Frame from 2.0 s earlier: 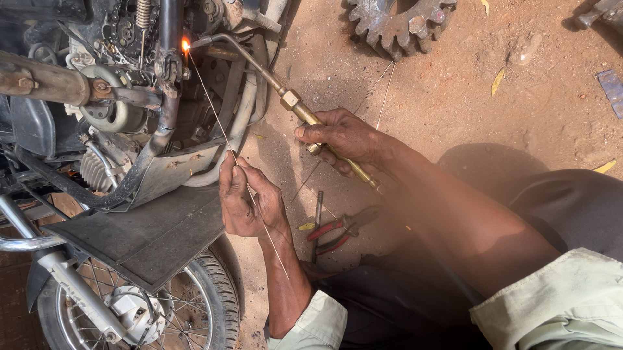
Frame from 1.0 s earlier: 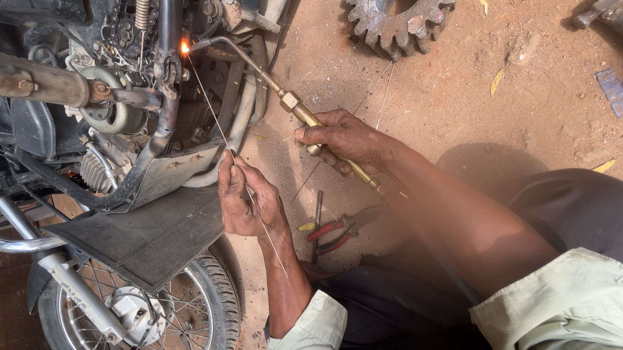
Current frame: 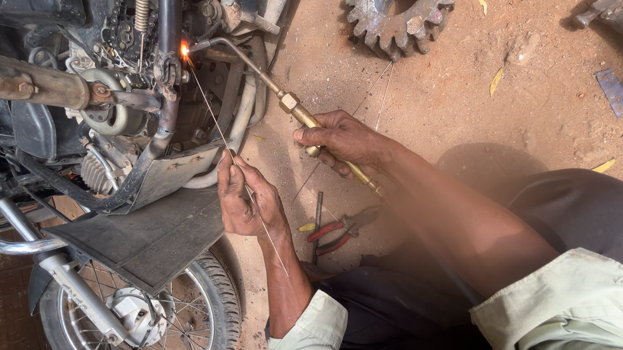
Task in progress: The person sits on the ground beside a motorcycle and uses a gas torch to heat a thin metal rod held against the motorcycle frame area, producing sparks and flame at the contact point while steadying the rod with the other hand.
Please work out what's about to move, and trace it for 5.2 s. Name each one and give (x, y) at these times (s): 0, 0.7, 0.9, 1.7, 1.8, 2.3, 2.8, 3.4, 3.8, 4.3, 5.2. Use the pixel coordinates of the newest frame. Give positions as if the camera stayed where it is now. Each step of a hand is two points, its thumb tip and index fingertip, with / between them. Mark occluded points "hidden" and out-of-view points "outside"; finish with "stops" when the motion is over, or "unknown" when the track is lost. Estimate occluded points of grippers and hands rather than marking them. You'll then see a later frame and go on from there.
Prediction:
brass gas welding torch: (289, 102) (289, 102) (288, 102) (289, 102) (289, 103) (289, 104) (288, 104) (288, 105) (288, 105) (287, 105) (291, 118)
thin metal filler rod: (237, 166) (236, 164) (236, 164) (237, 166) (237, 165) (236, 165) (236, 165) (236, 164) (235, 164) (235, 165) (232, 182)
left hand: (239, 161)/(234, 166) (239, 160)/(232, 163) (239, 159)/(233, 163) (238, 158)/(233, 163) (239, 158)/(233, 163) (239, 157)/(232, 162) (239, 158)/(233, 162) (237, 157)/(231, 157) (238, 156)/(230, 158) (238, 156)/(230, 157) (241, 170)/(231, 188)
right hand: (295, 135)/(304, 148) (296, 135)/(304, 147) (295, 136)/(306, 147) (293, 135)/(306, 149) (295, 136)/(307, 149) (295, 136)/(306, 150) (294, 136)/(305, 149) (295, 137)/(303, 150) (295, 137)/(303, 149) (293, 137)/(305, 151) (294, 148)/(294, 159)

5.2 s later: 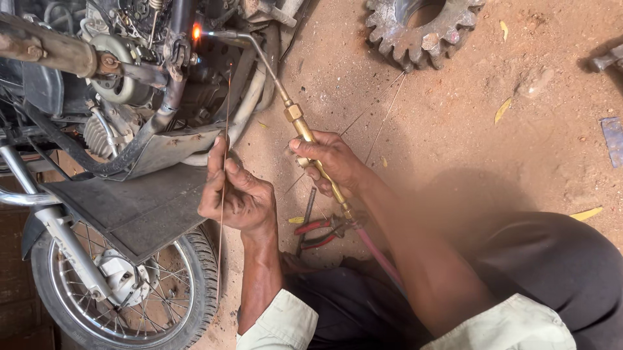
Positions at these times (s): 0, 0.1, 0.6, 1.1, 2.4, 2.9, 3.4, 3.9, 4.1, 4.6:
thin metal filler rod: (225, 170) (227, 164) (235, 151) (236, 151) (235, 152) (237, 150) (235, 150) stops
left hand: (236, 159)/(223, 175) (238, 155)/(226, 168) (244, 148)/(237, 154) (245, 154)/(239, 160) (243, 154)/(237, 160) (245, 152)/(239, 157) (242, 152)/(235, 157) stops

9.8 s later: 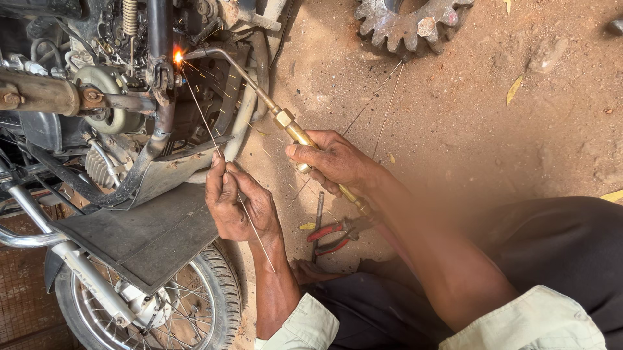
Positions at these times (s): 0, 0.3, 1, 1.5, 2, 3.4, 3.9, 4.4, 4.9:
left hand: (233, 166)/(227, 174) (232, 165)/(225, 171) (232, 165)/(224, 173) (231, 162)/(222, 170) (229, 160)/(218, 166) (226, 147)/(215, 156) stops

